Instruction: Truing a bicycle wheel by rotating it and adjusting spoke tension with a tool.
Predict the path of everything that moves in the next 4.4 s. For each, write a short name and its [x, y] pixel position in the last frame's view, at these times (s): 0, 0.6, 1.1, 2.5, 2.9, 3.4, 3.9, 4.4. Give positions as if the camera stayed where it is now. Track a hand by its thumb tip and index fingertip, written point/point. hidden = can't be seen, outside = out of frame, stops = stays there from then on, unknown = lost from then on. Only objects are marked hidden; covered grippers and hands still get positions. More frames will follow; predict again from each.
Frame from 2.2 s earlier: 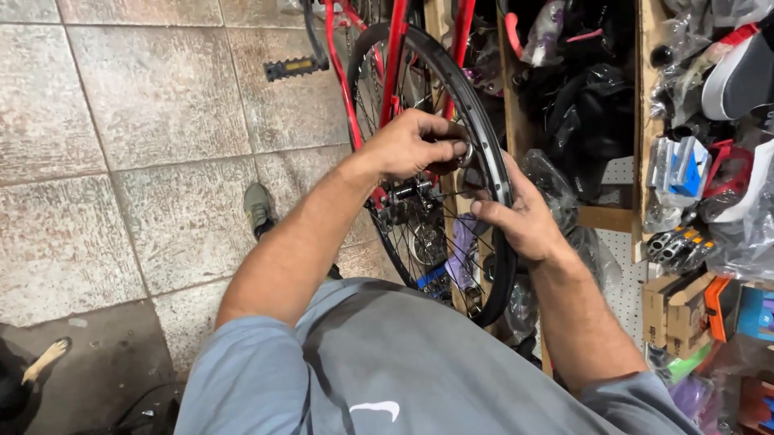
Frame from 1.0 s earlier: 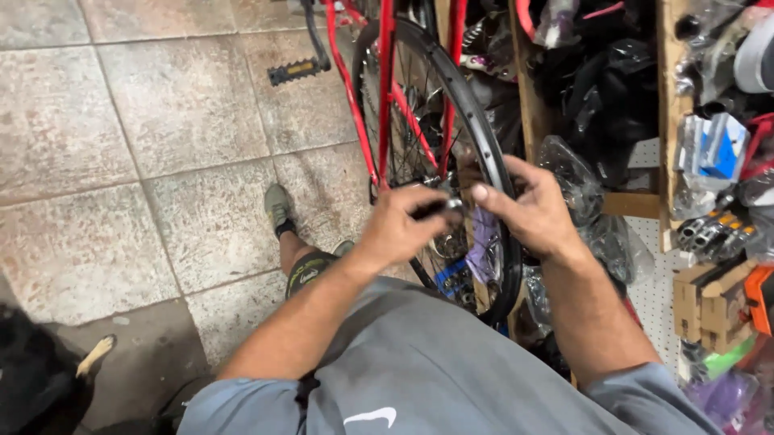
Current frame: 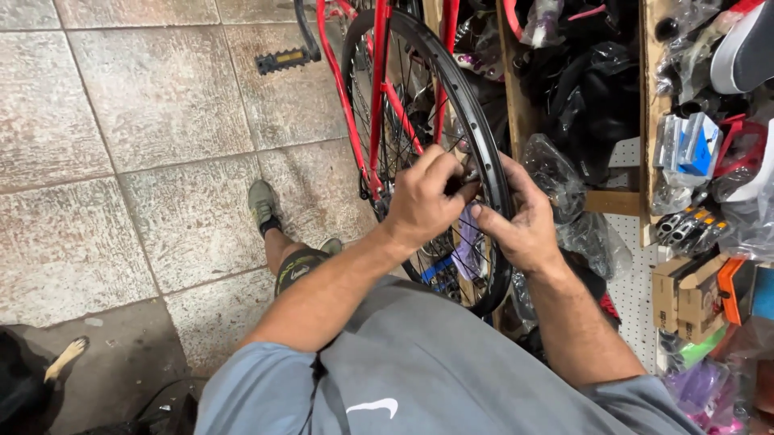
round silver spoke wrench: [463, 179] [451, 159] [462, 156] [452, 133] [452, 140] [449, 153] [436, 130] [449, 135]
left hand: [476, 181]/[459, 177] [447, 166]/[449, 147] [457, 158]/[458, 146] [446, 127]/[444, 110] [451, 138]/[450, 118] [457, 163]/[440, 156] [432, 137]/[427, 113] [442, 135]/[440, 111]
right hand: [472, 209]/[486, 157] [443, 189]/[449, 153] [462, 208]/[467, 171] [453, 188]/[455, 146] [460, 194]/[464, 137] [462, 213]/[469, 153] [447, 170]/[445, 116] [453, 189]/[453, 133]

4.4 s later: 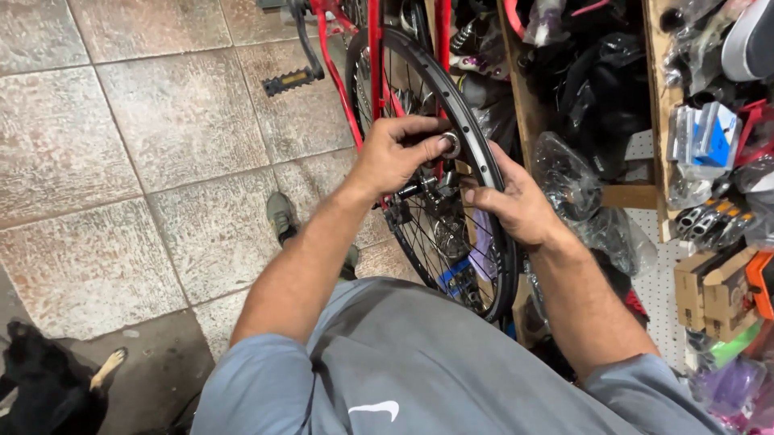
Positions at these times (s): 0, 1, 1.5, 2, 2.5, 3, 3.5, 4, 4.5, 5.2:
round silver spoke wrench: [449, 144] [463, 178] [449, 147] [450, 158] [449, 168] [446, 147] [454, 156] [451, 150] [453, 158] [449, 145]
left hand: [442, 144]/[439, 121] [470, 186]/[453, 185] [441, 148]/[443, 127] [458, 166]/[451, 141] [464, 171]/[443, 173] [442, 148]/[440, 129] [448, 161]/[451, 145] [457, 160]/[442, 148] [455, 154]/[446, 161] [443, 144]/[443, 127]
right hand: [453, 198]/[451, 143] [467, 230]/[476, 155] [443, 195]/[445, 164] [457, 202]/[456, 160] [462, 213]/[469, 156] [448, 214]/[463, 140] [452, 215]/[452, 165] [465, 205]/[474, 142] [464, 210]/[479, 140] [451, 194]/[452, 146]

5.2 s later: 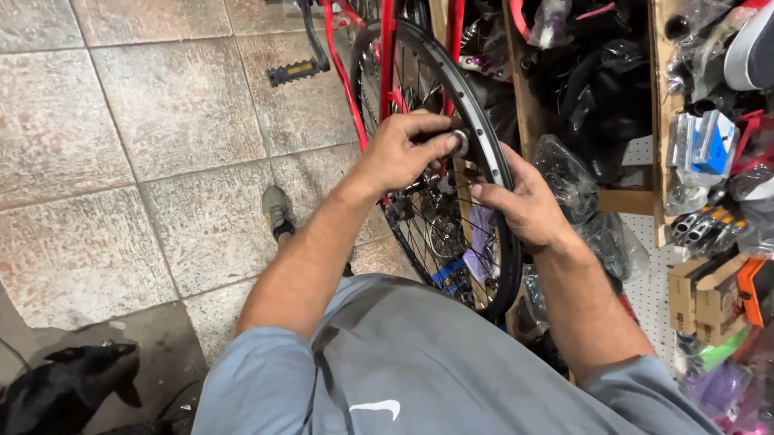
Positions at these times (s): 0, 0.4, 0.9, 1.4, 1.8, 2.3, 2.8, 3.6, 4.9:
round silver spoke wrench: [458, 143] [461, 147] [461, 152] [463, 176] [456, 156] [465, 157] [463, 166] [456, 166] [465, 167]
left hand: [453, 142]/[454, 125] [459, 150]/[458, 127] [474, 156]/[448, 154] [473, 186]/[448, 183] [452, 160]/[451, 140] [464, 157]/[462, 138] [472, 180]/[466, 156] [456, 177]/[456, 159] [476, 176]/[455, 165]
right hand: [460, 192]/[463, 144] [460, 194]/[461, 145] [471, 198]/[478, 134] [472, 222]/[476, 164] [465, 199]/[468, 151] [466, 208]/[470, 186] [469, 211]/[476, 158] [488, 218]/[494, 152] [473, 218]/[492, 154]

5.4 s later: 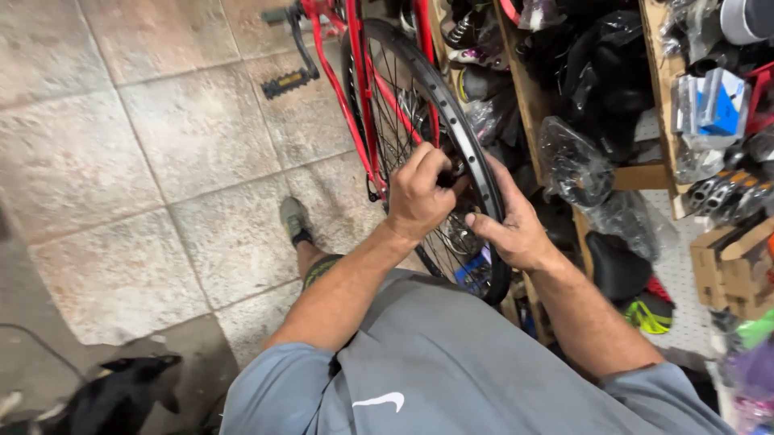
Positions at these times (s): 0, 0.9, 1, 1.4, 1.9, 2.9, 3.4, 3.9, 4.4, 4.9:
black bicycle wheel without tire: [428, 167] [438, 192] [438, 192] [437, 189] [434, 182] hidden hidden [453, 185] stops
round silver spoke wrench: [456, 172] [366, 256] [374, 252] [338, 239] [285, 257] outside [182, 422] [251, 373] [327, 319] [392, 19]
left hand: [469, 176]/[448, 173] [391, 255]/[368, 255] [396, 257]/[374, 254] [357, 245]/[339, 248] [302, 264]/[290, 268] outside outside outside [353, 315]/[330, 305] [401, 41]/[378, 38]
right hand: [469, 215]/[479, 146] [469, 277]/[462, 278] [465, 298]/[464, 283] [453, 302]/[474, 272] [459, 293]/[462, 280] unknown

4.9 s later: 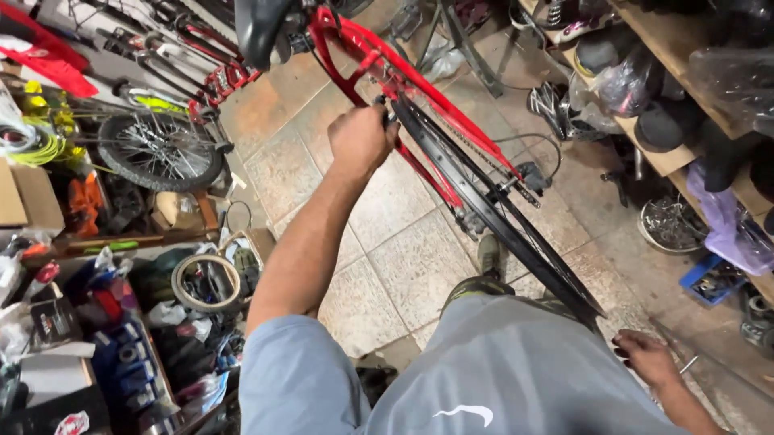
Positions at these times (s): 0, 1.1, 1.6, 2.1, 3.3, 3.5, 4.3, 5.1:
round silver spoke wrench: [385, 115] [377, 100] [396, 101] hidden hidden hidden hidden outside
left hand: [397, 124]/[382, 131] [383, 129]/[380, 137] [411, 112]/[408, 94] [379, 107]/[354, 80] [338, 287]/[336, 280] [376, 337]/[375, 329] outside outside
right hand: [616, 337]/[615, 332] [606, 296]/[608, 291] [533, 155]/[534, 117] [411, 89]/[401, 76] [410, 98]/[404, 82] [440, 126]/[433, 110] [654, 335]/[659, 327] outside

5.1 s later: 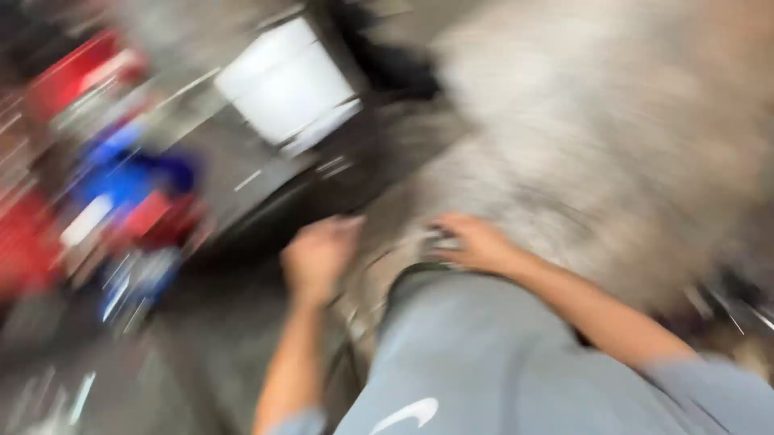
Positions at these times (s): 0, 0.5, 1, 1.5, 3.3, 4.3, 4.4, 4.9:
round silver spoke wrench: [438, 237] [421, 286] [341, 429] hidden hidden hidden hidden [539, 196]
small silver spoke key: hidden hidden hidden [128, 405] hidden [318, 387] [302, 375] [350, 217]
right hand: [431, 255]/[423, 226] [412, 299]/[410, 286] outside [447, 274]/[444, 258] [309, 301]/[305, 299] [142, 358]/[115, 360] [208, 354]/[187, 352] [529, 199]/[527, 183]

